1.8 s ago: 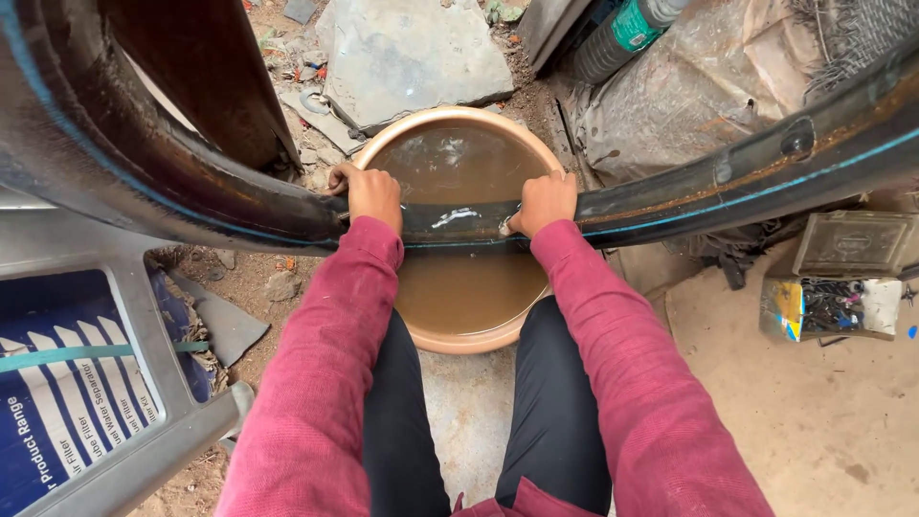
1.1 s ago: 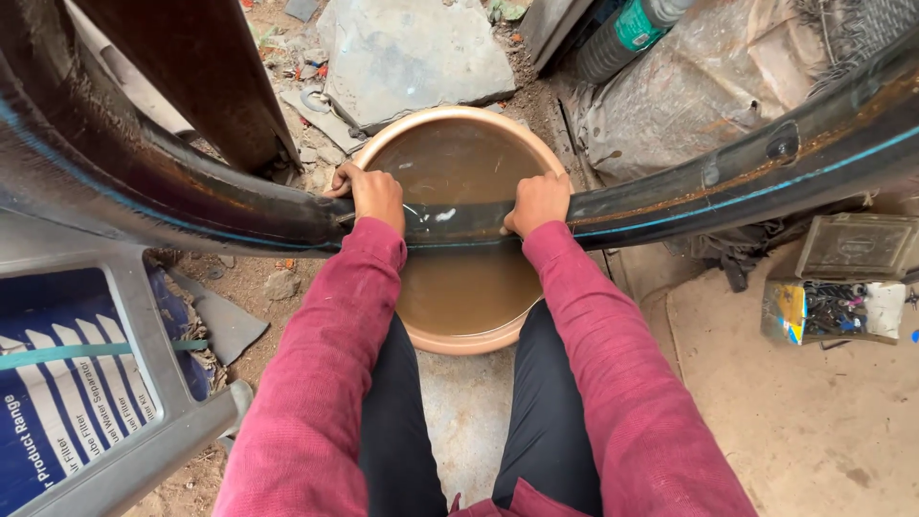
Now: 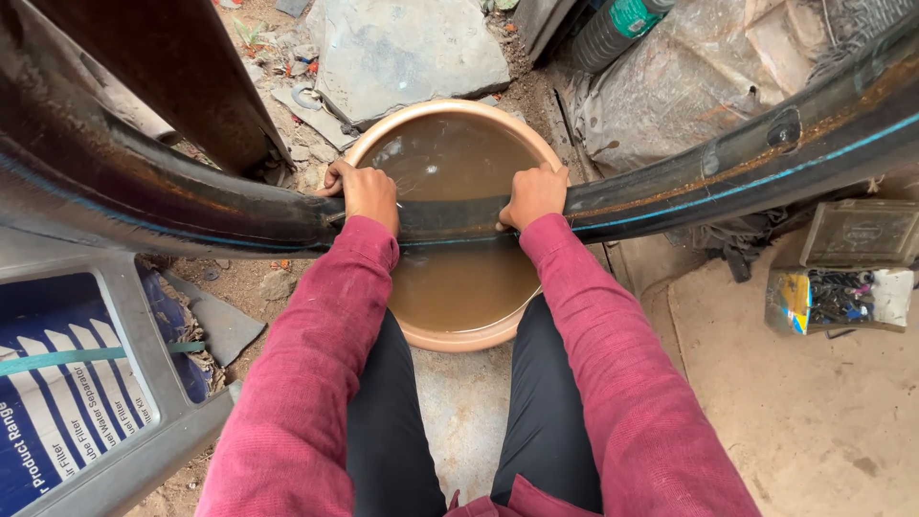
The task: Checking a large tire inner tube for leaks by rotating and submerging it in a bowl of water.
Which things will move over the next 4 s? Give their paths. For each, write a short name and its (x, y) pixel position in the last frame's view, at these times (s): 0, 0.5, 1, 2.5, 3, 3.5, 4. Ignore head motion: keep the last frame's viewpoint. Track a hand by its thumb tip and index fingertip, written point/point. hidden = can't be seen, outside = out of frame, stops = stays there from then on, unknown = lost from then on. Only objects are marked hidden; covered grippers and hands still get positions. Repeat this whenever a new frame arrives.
black inner tube with blue stripe: (454, 223) (452, 219) (455, 216) (454, 225) (448, 229) (450, 237) (473, 229)
left hand: (371, 193)/(362, 193) (366, 204)/(355, 194) (381, 217)/(355, 189) (356, 177)/(291, 157) (301, 179)/(228, 161) (351, 186)/(294, 166) (405, 236)/(351, 184)
right hand: (503, 223)/(525, 199) (504, 219)/(527, 194) (501, 224)/(534, 191) (602, 228)/(625, 161) (617, 240)/(625, 177) (563, 250)/(599, 196) (544, 239)/(587, 204)

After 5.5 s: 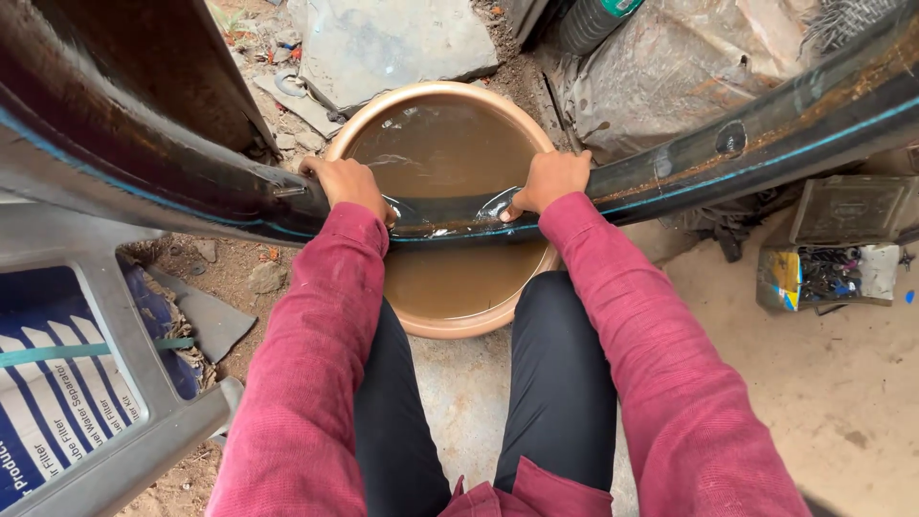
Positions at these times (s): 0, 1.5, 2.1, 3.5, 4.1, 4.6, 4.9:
left hand: (384, 222)/(346, 191) (390, 221)/(346, 197) (389, 224)/(351, 204) (393, 222)/(347, 201) (363, 190)/(351, 195) stops

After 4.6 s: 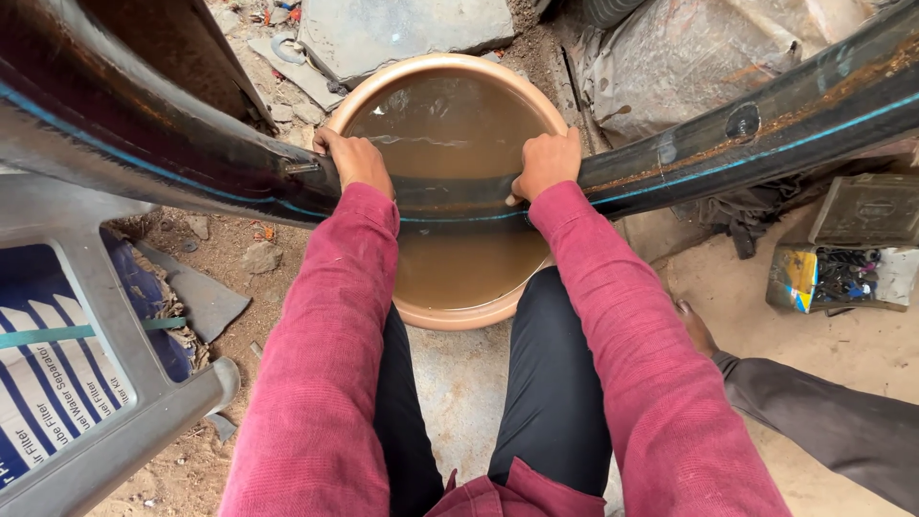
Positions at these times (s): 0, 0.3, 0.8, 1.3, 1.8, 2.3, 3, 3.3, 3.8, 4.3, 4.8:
black inner tube with blue stripe: (455, 201) (454, 202) (452, 201) (448, 198) (450, 201) (448, 204) (459, 208) (454, 198) (431, 191) (449, 194) (460, 194)
left hand: (360, 170)/(350, 180) (361, 170)/(349, 178) (379, 189)/(348, 176) (374, 200)/(346, 174) (385, 209)/(344, 169) (383, 213)/(322, 167) (380, 213)/(314, 163) (347, 202)/(271, 158) (299, 179)/(200, 113) (362, 200)/(294, 153) (403, 205)/(330, 180)
right hand: (519, 193)/(534, 176) (516, 193)/(533, 173) (516, 193)/(534, 171) (513, 192)/(536, 163) (510, 202)/(543, 162) (509, 211)/(548, 166) (534, 195)/(573, 152) (557, 179)/(600, 138) (531, 189)/(567, 153) (529, 187)/(560, 154) (524, 190)/(571, 157)

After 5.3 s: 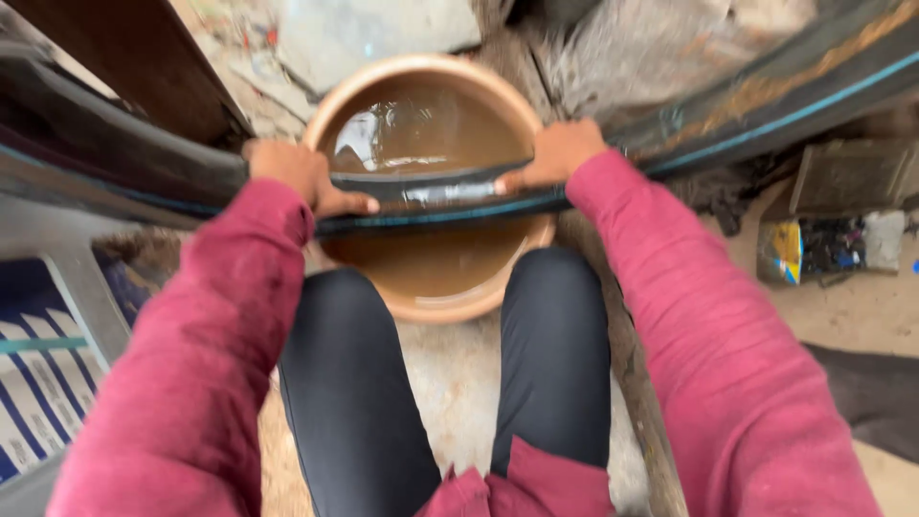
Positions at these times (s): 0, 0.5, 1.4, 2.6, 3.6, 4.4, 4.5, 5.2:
left hand: (378, 212)/(301, 190) (386, 219)/(317, 189) (392, 226)/(336, 182) (394, 212)/(346, 164) (398, 212)/(349, 168) (384, 211)/(334, 160) (386, 212)/(332, 159) (386, 239)/(332, 172)
right hand: (504, 195)/(551, 164) (497, 210)/(547, 166) (498, 212)/(539, 175) (508, 194)/(534, 169) (506, 204)/(536, 173) (504, 204)/(537, 169) (502, 207)/(540, 167) (507, 209)/(530, 165)

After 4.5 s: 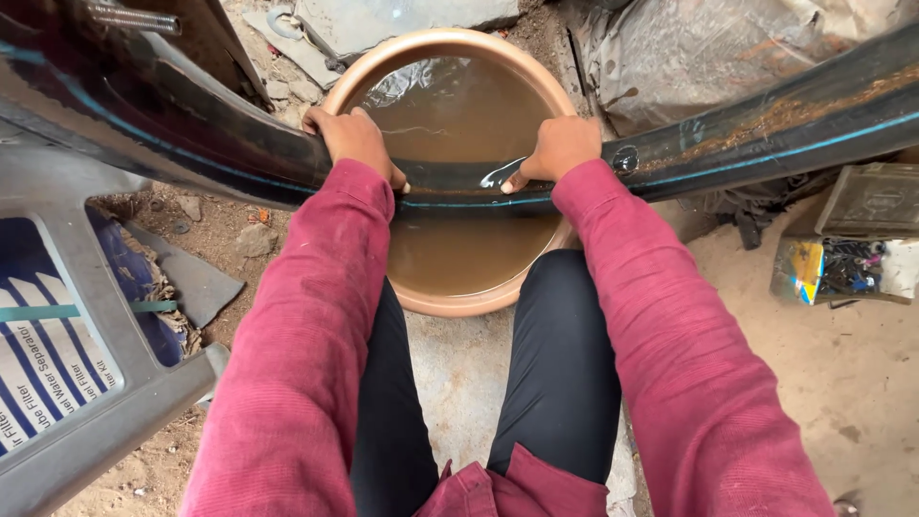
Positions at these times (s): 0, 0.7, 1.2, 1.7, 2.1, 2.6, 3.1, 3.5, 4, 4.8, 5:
black inner tube with blue stripe: (457, 185) (457, 191) (437, 184) (424, 181) (432, 174) (485, 168) (467, 181) (464, 183) (469, 180) (484, 174) (455, 181)
left hand: (396, 192)/(344, 134) (397, 219)/(344, 147) (358, 217)/(350, 151) (345, 211)/(331, 153) (346, 202)/(331, 147) (335, 185)/(328, 151) (345, 193)/(335, 155) (349, 204)/(341, 156) (355, 164)/(349, 157) (345, 170)/(335, 153) (345, 184)/(337, 152)
right hand: (513, 194)/(553, 156) (520, 196)/(544, 154) (454, 125)/(448, 135) (423, 189)/(435, 155) (443, 188)/(445, 151) (420, 203)/(416, 165) (393, 199)/(377, 178) (410, 223)/(380, 162) (410, 225)/(410, 165) (449, 221)/(412, 174) (546, 211)/(533, 173)

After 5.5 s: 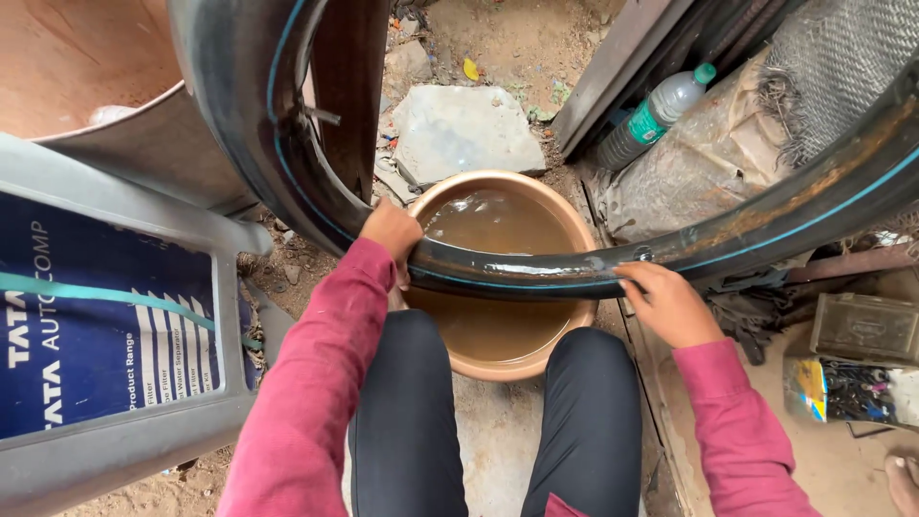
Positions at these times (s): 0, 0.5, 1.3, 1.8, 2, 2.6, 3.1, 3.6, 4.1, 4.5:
black inner tube with blue stripe: (517, 274) (499, 271) (546, 254) (501, 245) (533, 252) (497, 287) (499, 282) (489, 286) (502, 284) (499, 286)
left hand: (397, 273)/(393, 241) (392, 225)/(384, 219) (446, 285)/(439, 234) (436, 253)/(413, 198) (509, 289)/(471, 240) (445, 280)/(389, 245) (444, 277)/(393, 246) (416, 287)/(372, 260) (439, 293)/(395, 258) (438, 291)/(396, 254)
right hand: (625, 281)/(617, 265) (532, 209)/(525, 217) (355, 194)/(348, 210) (570, 263)/(562, 235) (559, 261)/(567, 232) (555, 289)/(580, 266) (557, 299)/(583, 272) (555, 298)/(583, 270) (575, 298)/(603, 270) (567, 299)/(601, 269)

